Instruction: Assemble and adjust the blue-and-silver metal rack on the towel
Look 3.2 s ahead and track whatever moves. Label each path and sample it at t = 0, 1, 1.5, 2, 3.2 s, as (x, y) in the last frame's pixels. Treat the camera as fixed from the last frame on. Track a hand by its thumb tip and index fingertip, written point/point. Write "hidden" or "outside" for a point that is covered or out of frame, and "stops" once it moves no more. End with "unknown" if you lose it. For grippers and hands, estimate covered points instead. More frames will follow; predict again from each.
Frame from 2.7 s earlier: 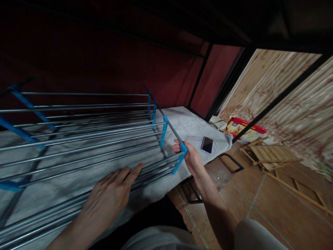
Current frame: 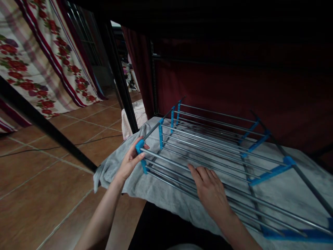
blue-and-silver metal rack: (211, 154) (210, 153) (208, 155) (200, 150) (202, 146)
right hand: (200, 180)/(189, 167) (201, 178)/(188, 167) (199, 178)/(189, 165) (219, 233)/(209, 221) (269, 235)/(265, 228)

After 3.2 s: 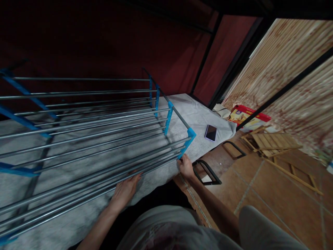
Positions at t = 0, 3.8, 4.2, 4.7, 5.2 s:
blue-and-silver metal rack: (101, 135) (106, 146) (108, 144) stops
right hand: (180, 161)/(178, 159) (104, 207)/(86, 201) (88, 190)/(76, 185) (89, 188)/(79, 184) (90, 186)/(79, 181)

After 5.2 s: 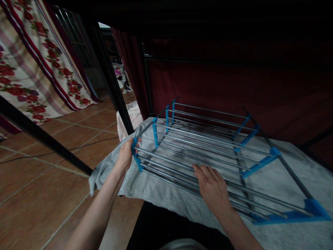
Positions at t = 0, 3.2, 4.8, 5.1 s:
blue-and-silver metal rack: (204, 153) (198, 146) (203, 144) (202, 143)
right hand: (197, 175)/(193, 167) (323, 189)/(292, 181) unknown

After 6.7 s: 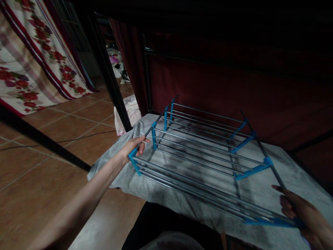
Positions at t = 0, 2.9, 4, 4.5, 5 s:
blue-and-silver metal rack: (199, 154) (194, 149) (196, 149) (197, 150) (203, 154)
right hand: (280, 191)/(274, 188) (289, 189)/(279, 184) (296, 198)/(279, 194) (297, 199)/(281, 195) (306, 214)/(307, 203)

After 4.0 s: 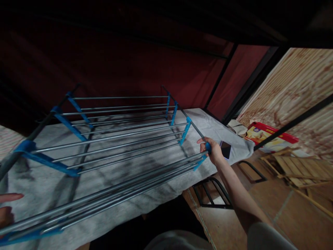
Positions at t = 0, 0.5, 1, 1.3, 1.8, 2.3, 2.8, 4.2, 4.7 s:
blue-and-silver metal rack: (124, 144) (126, 144) (121, 147) (123, 149) (125, 152) stops
right hand: (204, 138)/(198, 141) (205, 139)/(199, 142) (210, 145)/(209, 138) (186, 169)/(181, 161) (172, 172)/(168, 167) (173, 173)/(168, 169) (173, 175)/(168, 169) (147, 182)/(141, 178) (147, 185)/(138, 178)

